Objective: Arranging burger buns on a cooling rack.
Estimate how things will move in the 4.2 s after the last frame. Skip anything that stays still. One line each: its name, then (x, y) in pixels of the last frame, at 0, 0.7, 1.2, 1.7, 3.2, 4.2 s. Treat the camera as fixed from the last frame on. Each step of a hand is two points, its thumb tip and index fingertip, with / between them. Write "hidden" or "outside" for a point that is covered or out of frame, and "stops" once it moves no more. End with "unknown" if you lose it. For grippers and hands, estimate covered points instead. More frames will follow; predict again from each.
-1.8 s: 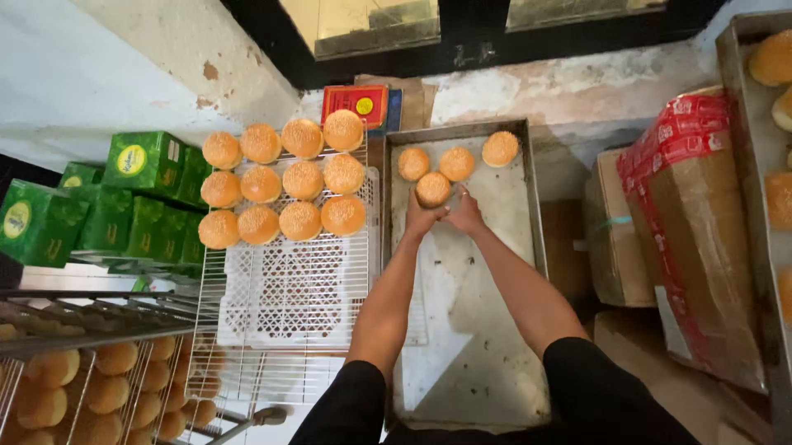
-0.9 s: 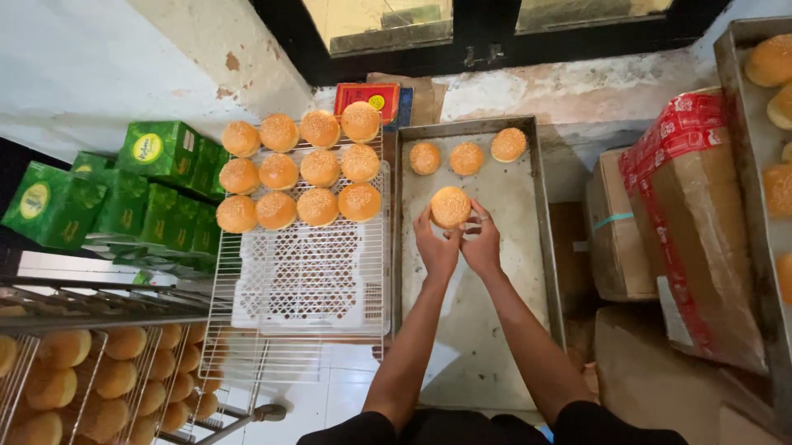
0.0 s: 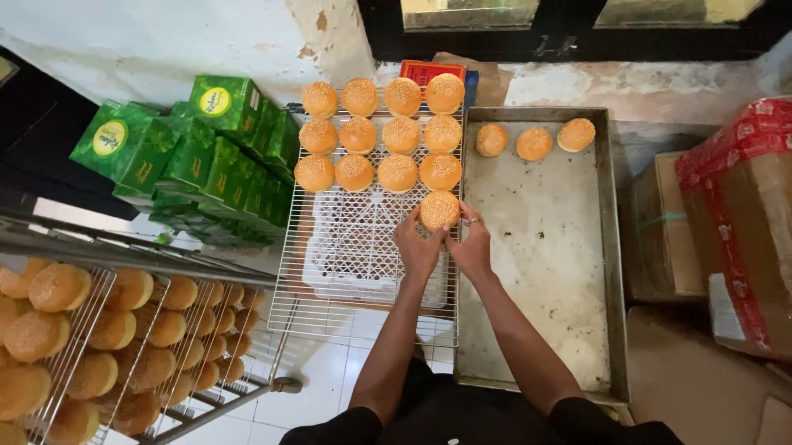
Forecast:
sesame burger bun: (533, 143) (533, 143) (533, 143) (533, 143) (533, 143) (555, 148)
left hand: (448, 227)/(418, 207) (450, 230)/(422, 206) (463, 241)/(422, 214) (520, 267)/(491, 231) (567, 178)/(523, 151) (570, 172)/(535, 144)
right hand: (443, 227)/(461, 200) (442, 231)/(463, 203) (450, 242)/(482, 211) (498, 259)/(533, 228) (545, 178)/(576, 158) (558, 166)/(573, 147)

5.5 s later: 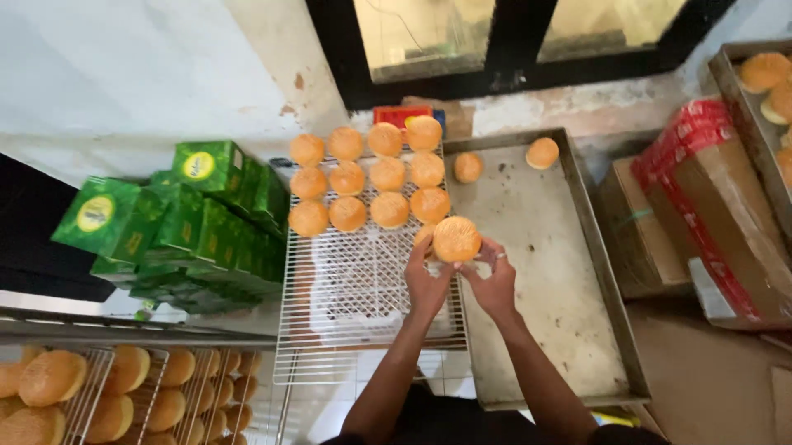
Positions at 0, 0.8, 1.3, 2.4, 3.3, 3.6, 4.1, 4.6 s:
sesame burger bun: (424, 236) (424, 236) (424, 236) (433, 244) (443, 239) stops
sesame burger bun: (455, 240) (384, 255) (390, 252) (391, 251) (404, 243) stops
left hand: (458, 262)/(431, 236) (383, 274)/(362, 252) (391, 272)/(370, 246) (404, 273)/(367, 238) (522, 290)/(480, 247) (568, 267)/(537, 231) (582, 203)/(547, 183) (561, 160)/(535, 140)
right hand: (456, 263)/(479, 237) (390, 281)/(404, 251) (392, 289)/(408, 252) (417, 265)/(456, 227) (496, 274)/(542, 232) (545, 265)/(592, 230) (560, 207)/(591, 184) (541, 167)/(572, 144)

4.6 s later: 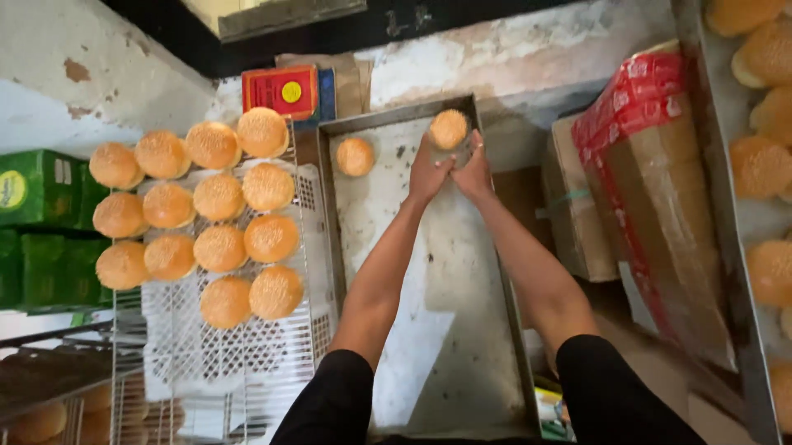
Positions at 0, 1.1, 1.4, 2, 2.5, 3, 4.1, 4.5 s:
sesame burger bun: (448, 130) (425, 177) (377, 231) (231, 309) (187, 303) (197, 297) (201, 288) (201, 288)
left hand: (455, 157)/(426, 130) (425, 210)/(393, 184) (374, 274)/(331, 245) (219, 357)/(168, 338) (171, 340)/(130, 319) (186, 329)/(147, 308) (238, 387)/(206, 348) (360, 344)/(333, 306)
right hand: (438, 162)/(478, 129) (409, 212)/(444, 176) (358, 273)/(394, 236) (217, 355)/(218, 312) (171, 342)/(173, 307) (181, 338)/(182, 298) (189, 388)/(225, 350) (332, 336)/(364, 312)

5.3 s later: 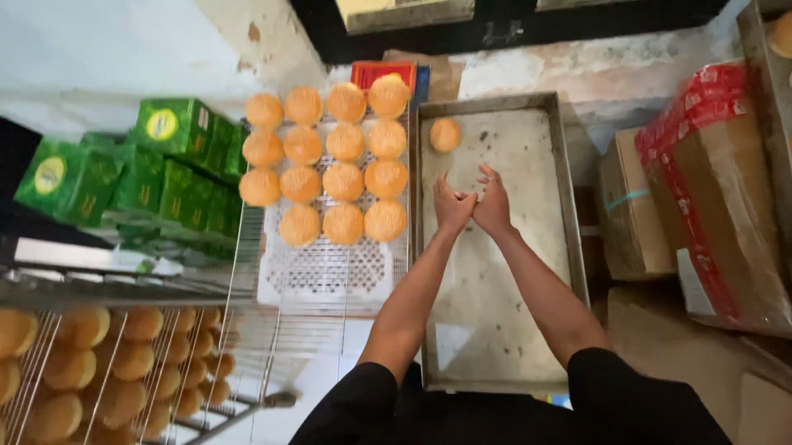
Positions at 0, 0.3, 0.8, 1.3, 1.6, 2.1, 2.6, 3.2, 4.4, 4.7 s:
sesame burger bun: (444, 135) (444, 135) (440, 131) (440, 129) (465, 143) (469, 189) (336, 221) (237, 217) (252, 217) (252, 217)
sesame burger bun: (260, 188) (260, 188) (260, 188) (260, 188) (260, 188) (260, 188) (260, 188) (260, 188) (217, 178) (210, 174)
left hand: (473, 193)/(443, 171) (463, 158)/(430, 135) (459, 146)/(414, 132) (452, 142)/(421, 123) (476, 158)/(443, 137) (467, 214)/(436, 187) (321, 248)/(284, 217) (223, 243)/(187, 208) (220, 189)/(205, 161) (224, 186)/(219, 159)
right hand: (457, 193)/(481, 164) (460, 161)/(472, 134) (455, 150)/(463, 117) (445, 143)/(458, 112) (455, 160)/(483, 129) (450, 211)/(486, 178) (319, 247)/(339, 208) (219, 245)/(219, 203) (248, 195)/(241, 161) (246, 198)/(241, 159)

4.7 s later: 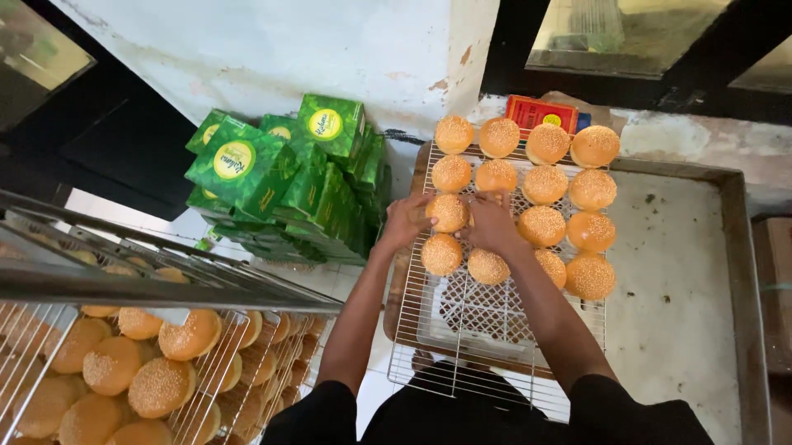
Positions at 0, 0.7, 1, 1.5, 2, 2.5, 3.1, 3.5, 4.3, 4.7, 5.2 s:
sesame burger bun: (551, 268) (551, 268) (551, 268) (551, 268) (551, 268) (551, 268) (551, 268) (551, 268) (551, 268) (551, 268) (538, 279)
left hand: (437, 221)/(434, 193) (431, 207)/(424, 177) (441, 181)/(434, 155) (442, 175)/(438, 154) (480, 179)/(479, 155) (489, 187)/(488, 158) (482, 210)/(482, 186) (482, 230)/(486, 208) (473, 285)/(480, 254) (482, 292)/(483, 253) (527, 301)/(538, 266)
right hand: (457, 239)/(459, 197) (473, 208)/(465, 181) (459, 186)/(463, 154) (457, 184)/(460, 152) (495, 182)/(514, 154) (488, 188)/(512, 155) (501, 208)/(523, 189) (483, 237)/(504, 204) (479, 294)/(502, 250) (493, 293)/(511, 256) (528, 303)/(556, 261)

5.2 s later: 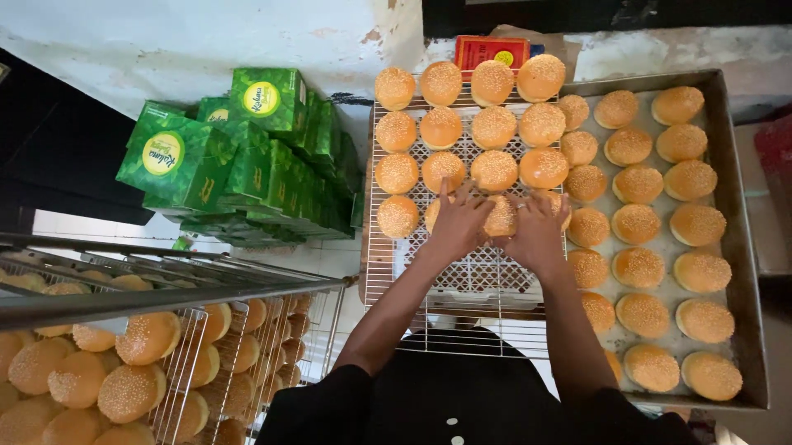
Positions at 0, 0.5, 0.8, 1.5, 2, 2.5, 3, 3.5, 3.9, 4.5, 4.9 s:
sesame burger bun: (613, 367) (613, 367) (613, 367) (613, 367) (613, 367) (613, 367) (613, 367) (606, 367) (603, 369) (648, 375) (628, 335)
left hand: (486, 239)/(492, 203) (499, 249)/(499, 204) (528, 244)/(529, 206) (537, 236)/(540, 220) (544, 281)/(538, 249) (630, 333)/(634, 299) (624, 358)/(646, 339) (604, 392)/(603, 346) (587, 378)/(597, 343) (636, 401)/(639, 351) (628, 365)/(604, 314)
right hand: (486, 241)/(509, 195) (494, 250)/(527, 195) (537, 245)/(572, 197) (542, 258)/(592, 213) (554, 311)/(604, 280) (625, 341)/(677, 314) (658, 380)/(678, 346) (621, 396)/(614, 350) (619, 393)/(614, 350) (671, 414)/(664, 358) (647, 367)/(656, 322)

